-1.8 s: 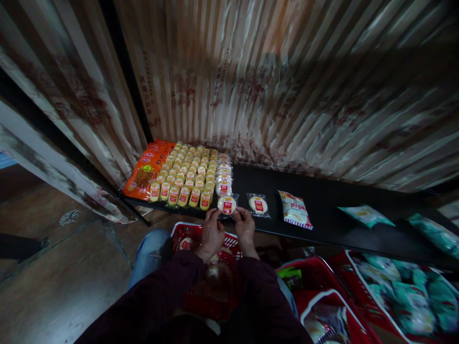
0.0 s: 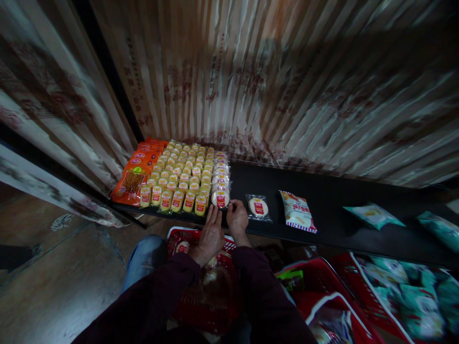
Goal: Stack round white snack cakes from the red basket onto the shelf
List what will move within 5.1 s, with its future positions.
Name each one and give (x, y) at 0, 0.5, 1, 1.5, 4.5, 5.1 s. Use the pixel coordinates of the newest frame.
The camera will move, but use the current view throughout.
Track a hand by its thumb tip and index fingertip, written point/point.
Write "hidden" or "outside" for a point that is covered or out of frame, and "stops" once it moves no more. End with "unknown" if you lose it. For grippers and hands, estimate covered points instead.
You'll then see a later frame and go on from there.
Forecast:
left hand: (217, 230)/(221, 212) (217, 229)/(223, 211) (219, 224)/(223, 207) (219, 222)/(221, 207) (188, 278)/(187, 259) (194, 284)/(199, 274)
right hand: (232, 205)/(230, 202) (231, 200)/(232, 193) (228, 192)/(229, 188) (231, 184)/(231, 182) (203, 277)/(201, 284) (202, 279)/(201, 283)

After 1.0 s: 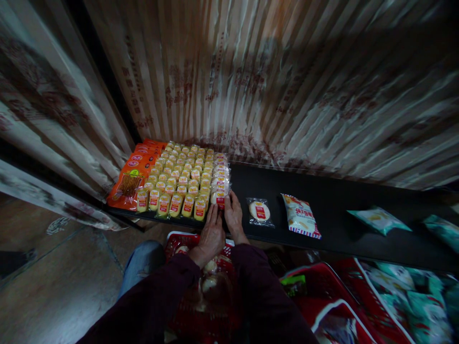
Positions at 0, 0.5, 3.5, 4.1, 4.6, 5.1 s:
round white snack cake in clear wrapper: hidden hidden (194, 280) (194, 286) (199, 289) (200, 277)
left hand: (219, 229)/(223, 211) (219, 227)/(221, 212) (186, 285)/(185, 265) (193, 292)/(198, 282) (196, 298)/(197, 292) (197, 292)/(197, 285)
right hand: (228, 196)/(229, 191) (232, 188)/(231, 185) (203, 285)/(201, 292) (201, 288)/(200, 291) unknown

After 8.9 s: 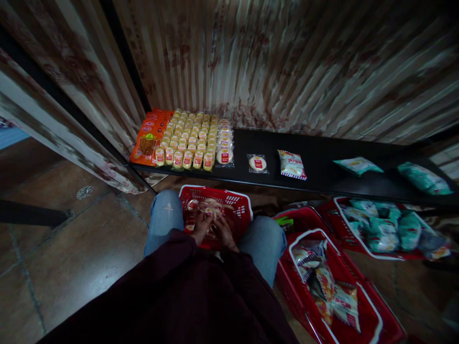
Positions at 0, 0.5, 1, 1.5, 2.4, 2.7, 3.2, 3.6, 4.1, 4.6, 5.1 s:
round white snack cake in clear wrapper: (209, 216) (209, 220) (204, 218) (206, 220) (210, 218) (211, 218) (215, 215) (219, 208) (222, 199) (225, 188) (228, 173)
left hand: (213, 215)/(210, 212) (207, 214)/(208, 214) (198, 213)/(203, 213) (203, 214)/(209, 217) (209, 224)/(206, 218) (208, 222)/(205, 216) (210, 220)/(208, 213) (212, 214)/(212, 206) (211, 205)/(213, 201) (215, 195)/(217, 189) (217, 185)/(220, 175)
right hand: (215, 219)/(215, 214) (214, 220)/(211, 215) (214, 221)/(213, 218) (211, 221)/(207, 220) (216, 221)/(214, 216) (215, 220)/(213, 217) (219, 218)/(217, 215) unknown

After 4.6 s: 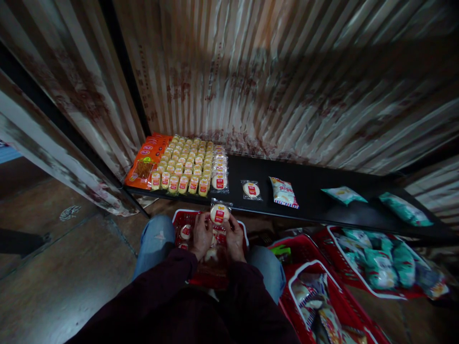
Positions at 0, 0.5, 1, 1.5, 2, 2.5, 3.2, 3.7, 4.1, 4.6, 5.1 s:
round white snack cake in clear wrapper: (219, 215) (222, 200) (223, 193) (221, 193) (220, 190) (220, 188) stops
left hand: (208, 223)/(211, 216) (211, 212)/(215, 201) (214, 208)/(217, 197) (214, 208)/(218, 196) (215, 208)/(219, 194) (217, 207)/(220, 193) (217, 206)/(219, 193) (216, 208)/(221, 194) (216, 208)/(222, 196) (216, 211)/(220, 200) (216, 214)/(219, 200)
right hand: (225, 218)/(226, 212) (228, 203)/(229, 199) (229, 196)/(229, 192) (228, 194)/(227, 192) (227, 192)/(227, 190) (226, 190)/(227, 188) (226, 188)/(228, 185) (224, 190)/(227, 185) (224, 192)/(228, 185) (226, 196)/(229, 189) (227, 195)/(227, 191)

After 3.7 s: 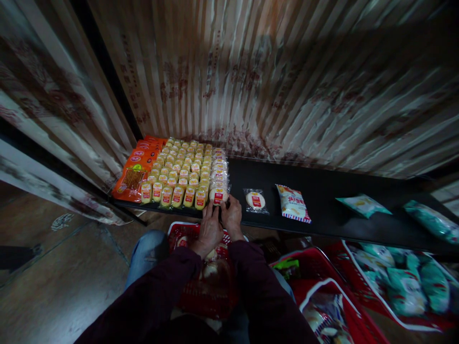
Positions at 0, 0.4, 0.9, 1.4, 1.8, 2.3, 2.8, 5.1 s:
left hand: (214, 224)/(220, 207) (214, 224)/(221, 209) (214, 228)/(219, 213) (214, 230)/(218, 214) (215, 229)/(218, 213) (214, 231)/(218, 214) (213, 235)/(217, 217) (195, 256)/(197, 256)
right hand: (223, 202)/(226, 195) (224, 204)/(227, 195) (226, 208)/(229, 199) (227, 208)/(227, 203) (226, 206)/(226, 203) (226, 208)/(226, 207) (226, 214)/(224, 213) (212, 252)/(208, 258)

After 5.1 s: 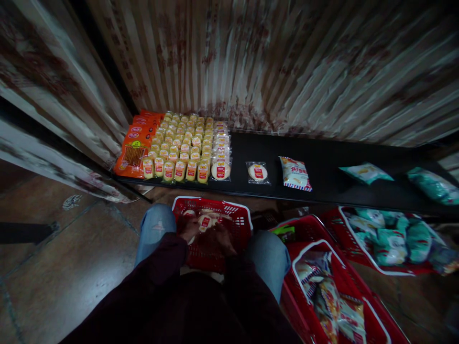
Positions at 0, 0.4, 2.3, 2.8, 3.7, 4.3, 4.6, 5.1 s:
round white snack cake in clear wrapper: (205, 223) (205, 233) (206, 236) (206, 234) (201, 239) (203, 237) (206, 237) (206, 231)
right hand: (216, 221)/(213, 226) (213, 229)/(214, 225) (213, 237)/(214, 238) (213, 236)/(211, 231) (208, 239)/(207, 234) (203, 243)/(200, 237) (209, 239)/(206, 240) (212, 235)/(209, 233)

